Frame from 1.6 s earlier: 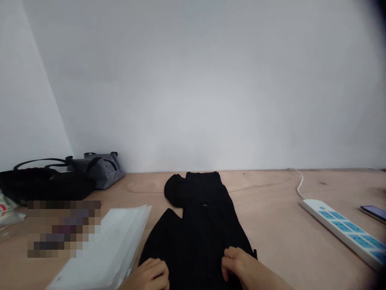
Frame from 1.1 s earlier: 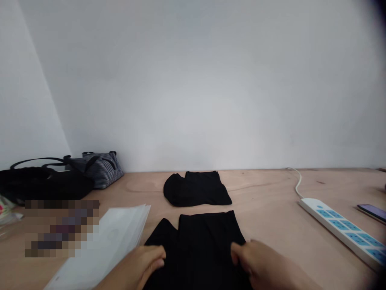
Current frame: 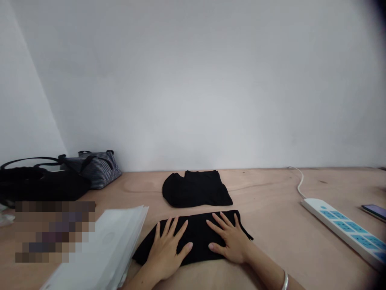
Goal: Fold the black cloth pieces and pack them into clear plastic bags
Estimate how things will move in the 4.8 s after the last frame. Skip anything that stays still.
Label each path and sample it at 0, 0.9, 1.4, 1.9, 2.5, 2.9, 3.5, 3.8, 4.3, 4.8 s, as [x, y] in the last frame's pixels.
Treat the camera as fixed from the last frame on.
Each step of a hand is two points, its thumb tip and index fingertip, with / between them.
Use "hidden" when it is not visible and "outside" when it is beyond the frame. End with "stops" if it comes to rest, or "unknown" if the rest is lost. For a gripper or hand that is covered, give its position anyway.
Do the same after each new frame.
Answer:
black cloth balaclava: [196, 237] [202, 231] [212, 230] [211, 232] [200, 229] [197, 233] [198, 229] [200, 234] [199, 245] [199, 242]
right hand: [211, 247]/[208, 221] [189, 236]/[186, 220] [231, 220]/[227, 211] [234, 223]/[237, 203] [184, 236]/[187, 210] [214, 248]/[193, 225] [215, 246]/[205, 234] [214, 233]/[206, 221] [208, 237]/[199, 222] [204, 243]/[202, 225]

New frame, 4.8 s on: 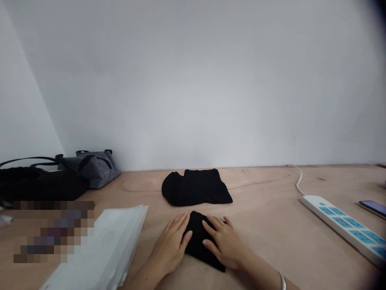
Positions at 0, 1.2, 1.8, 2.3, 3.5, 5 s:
black cloth balaclava: [200, 240] [217, 225] [213, 236] [211, 239] [208, 260] [198, 246]
clear plastic zip bag: [104, 246] [183, 245] [181, 247] [177, 240] [197, 227] [192, 225]
left hand: [189, 232]/[191, 216] [194, 224]/[196, 231] [195, 222]/[197, 231] [197, 224]/[199, 232] [204, 262]/[208, 249] [193, 251]/[195, 225]
right hand: [205, 241]/[203, 223] [210, 235]/[206, 213] [203, 247]/[196, 227] [198, 245]/[195, 222] outside/[204, 227] [209, 244]/[200, 227]

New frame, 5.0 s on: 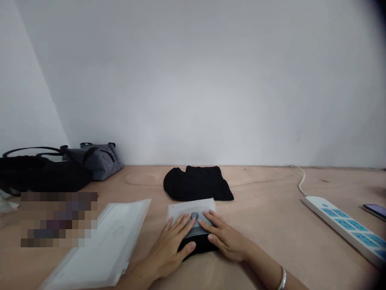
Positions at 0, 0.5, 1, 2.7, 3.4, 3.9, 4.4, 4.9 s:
black cloth balaclava: [199, 240] [197, 238] [198, 232] [201, 223] [208, 230] [204, 229] [238, 241] [270, 218]
clear plastic zip bag: [193, 219] [193, 218] [194, 218] [202, 224] [208, 230] [205, 229] [238, 241] [268, 219]
left hand: [193, 244]/[197, 219] [190, 235]/[199, 221] [191, 234]/[198, 223] [174, 239]/[178, 246] [194, 244]/[201, 219] [199, 234]/[198, 213] [186, 216]/[191, 214] [188, 216]/[191, 204]
right hand: [210, 239]/[201, 222] [206, 241]/[201, 222] [207, 236]/[202, 222] [192, 246]/[193, 251] [220, 252]/[214, 230] [206, 249]/[199, 216] [212, 271]/[206, 235] [239, 202]/[236, 199]

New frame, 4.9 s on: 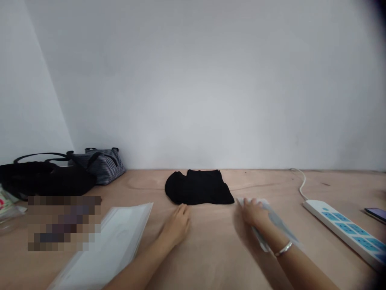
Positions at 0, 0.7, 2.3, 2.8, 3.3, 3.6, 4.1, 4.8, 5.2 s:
black cloth balaclava: [199, 188] [198, 201] [204, 255] [202, 235] [201, 236] [202, 236] [208, 232] [206, 230] [213, 229]
left hand: [188, 219]/[191, 207] [174, 223]/[177, 226] [161, 260]/[155, 266] [176, 211]/[175, 209] [197, 236]/[194, 219] [177, 225]/[178, 212] [168, 226]/[170, 214] [205, 243]/[201, 222] [207, 237]/[201, 218]
right hand: [238, 205]/[236, 202] [232, 224]/[228, 225] [278, 285]/[257, 274] [237, 217]/[228, 211] [210, 241]/[209, 220] [191, 242]/[191, 218] [194, 246]/[194, 218] [229, 226]/[229, 211] [230, 215]/[230, 199]

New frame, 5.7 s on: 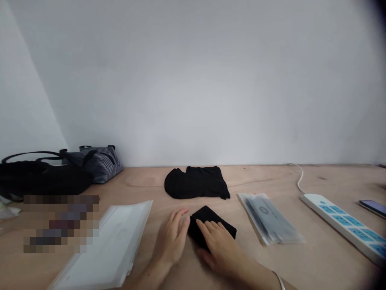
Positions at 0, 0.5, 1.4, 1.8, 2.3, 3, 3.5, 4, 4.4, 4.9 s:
black cloth balaclava: [210, 227] [202, 235] [204, 236] [203, 238] [219, 227] [220, 224] [213, 227] [217, 229] [213, 246] [216, 253]
clear plastic zip bag: [109, 244] [109, 244] [109, 244] [109, 244] [111, 243] [183, 238] [184, 237] [184, 236] [182, 234] [191, 224]
left hand: [185, 217]/[190, 211] [200, 239]/[202, 221] [192, 224]/[193, 209] [198, 236]/[198, 217] [155, 214]/[145, 214] [198, 219]/[198, 227] [197, 222]/[199, 227] [199, 217]/[201, 225] [203, 221]/[206, 224] [209, 255]/[215, 236]
right hand: [203, 251]/[195, 224] [208, 263]/[205, 225] [214, 222]/[210, 213] unknown

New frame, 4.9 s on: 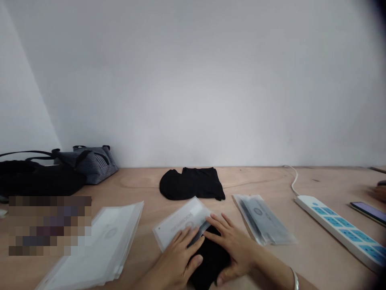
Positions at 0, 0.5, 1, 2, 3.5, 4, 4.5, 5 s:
black cloth balaclava: [209, 255] [200, 242] [201, 245] [196, 228] [198, 227] [196, 229] [199, 218] [265, 216]
clear plastic zip bag: [183, 226] [191, 221] [196, 225] [195, 223] [198, 228] [196, 228] [198, 218] [265, 216]
left hand: [201, 257]/[208, 238] [197, 253]/[206, 234] [192, 249]/[206, 238] [183, 239]/[196, 222] [172, 245]/[174, 237] [194, 247]/[194, 219] [166, 214]/[172, 207] [176, 219]/[178, 214]
right hand: [224, 288]/[204, 233] [204, 255]/[200, 228] [210, 249]/[206, 244] [214, 239]/[205, 222] [229, 254]/[226, 245] [202, 265]/[193, 220] [214, 233]/[192, 220] [242, 213]/[244, 203]

